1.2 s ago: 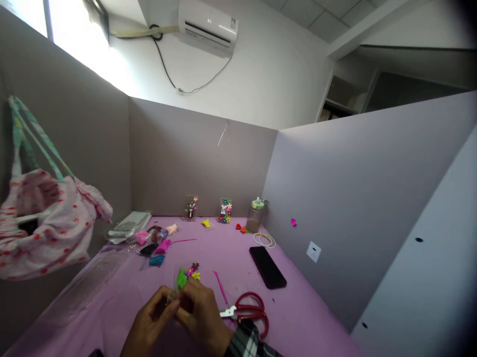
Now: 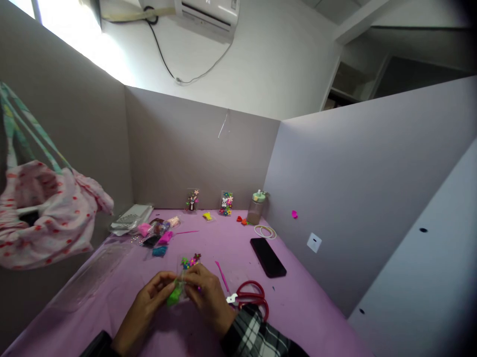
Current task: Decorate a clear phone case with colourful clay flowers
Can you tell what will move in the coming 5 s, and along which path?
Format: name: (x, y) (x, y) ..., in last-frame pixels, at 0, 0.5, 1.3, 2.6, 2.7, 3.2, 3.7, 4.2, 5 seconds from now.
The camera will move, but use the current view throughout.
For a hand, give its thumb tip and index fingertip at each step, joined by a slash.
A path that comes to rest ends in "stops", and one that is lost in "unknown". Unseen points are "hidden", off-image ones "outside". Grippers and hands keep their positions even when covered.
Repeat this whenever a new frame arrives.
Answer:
small plastic bag of green clay: (175, 294) (182, 310) (183, 304) (179, 314) (178, 316) (172, 297) (172, 296) (178, 300) (180, 307)
left hand: (177, 281)/(178, 278) (186, 307)/(188, 301) (186, 300)/(184, 295) (188, 302)/(190, 301) (187, 304)/(187, 308) (176, 283)/(179, 284) (177, 286)/(179, 283) (188, 298)/(187, 296) (190, 305)/(190, 297)
right hand: (185, 286)/(175, 289) (195, 308)/(189, 311) (192, 311)/(185, 309) (192, 304)/(185, 305) (189, 307)/(182, 307) (205, 279)/(198, 293) (202, 289)/(202, 283) (199, 290)/(198, 290) (197, 288)/(196, 293)

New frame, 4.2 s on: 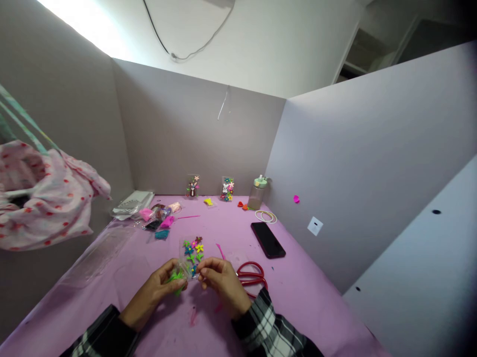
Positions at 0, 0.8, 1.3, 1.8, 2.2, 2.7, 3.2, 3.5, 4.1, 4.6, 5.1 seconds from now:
small plastic bag of green clay: (178, 279) (180, 284) (180, 287) (180, 292) (178, 295) (180, 292) (178, 294) (179, 284) (146, 220) stops
left hand: (189, 277)/(188, 275) (191, 283)/(191, 276) (192, 286)/(190, 284) (188, 277)/(187, 283) (188, 278)/(186, 285) (181, 273)/(180, 279) (185, 274)/(183, 283) (182, 267)/(182, 276) (185, 254)/(182, 249) (192, 270)/(195, 266) (196, 276)/(199, 273)
right hand: (199, 270)/(198, 269) (198, 268)/(197, 273) (194, 275)/(199, 278) (188, 278)/(193, 283) (188, 282)/(191, 289) (190, 280)/(195, 285) (186, 281)/(192, 288) (196, 267)/(197, 274) (203, 268)/(199, 264) (200, 270)/(198, 263) (194, 270)/(196, 265)

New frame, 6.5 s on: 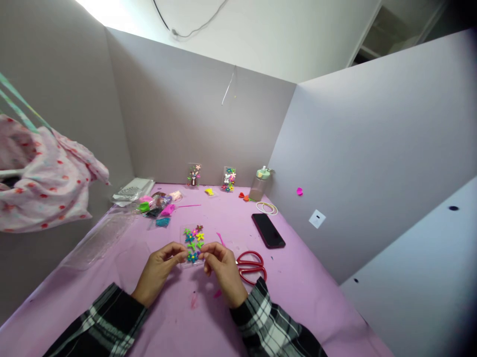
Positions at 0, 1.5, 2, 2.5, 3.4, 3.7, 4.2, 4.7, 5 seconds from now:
right hand: (203, 254)/(201, 251) (201, 258)/(198, 255) (201, 258)/(198, 255) (193, 256)/(188, 248) (192, 255)/(189, 252) (193, 255)/(187, 251) (192, 257)/(188, 256) stops

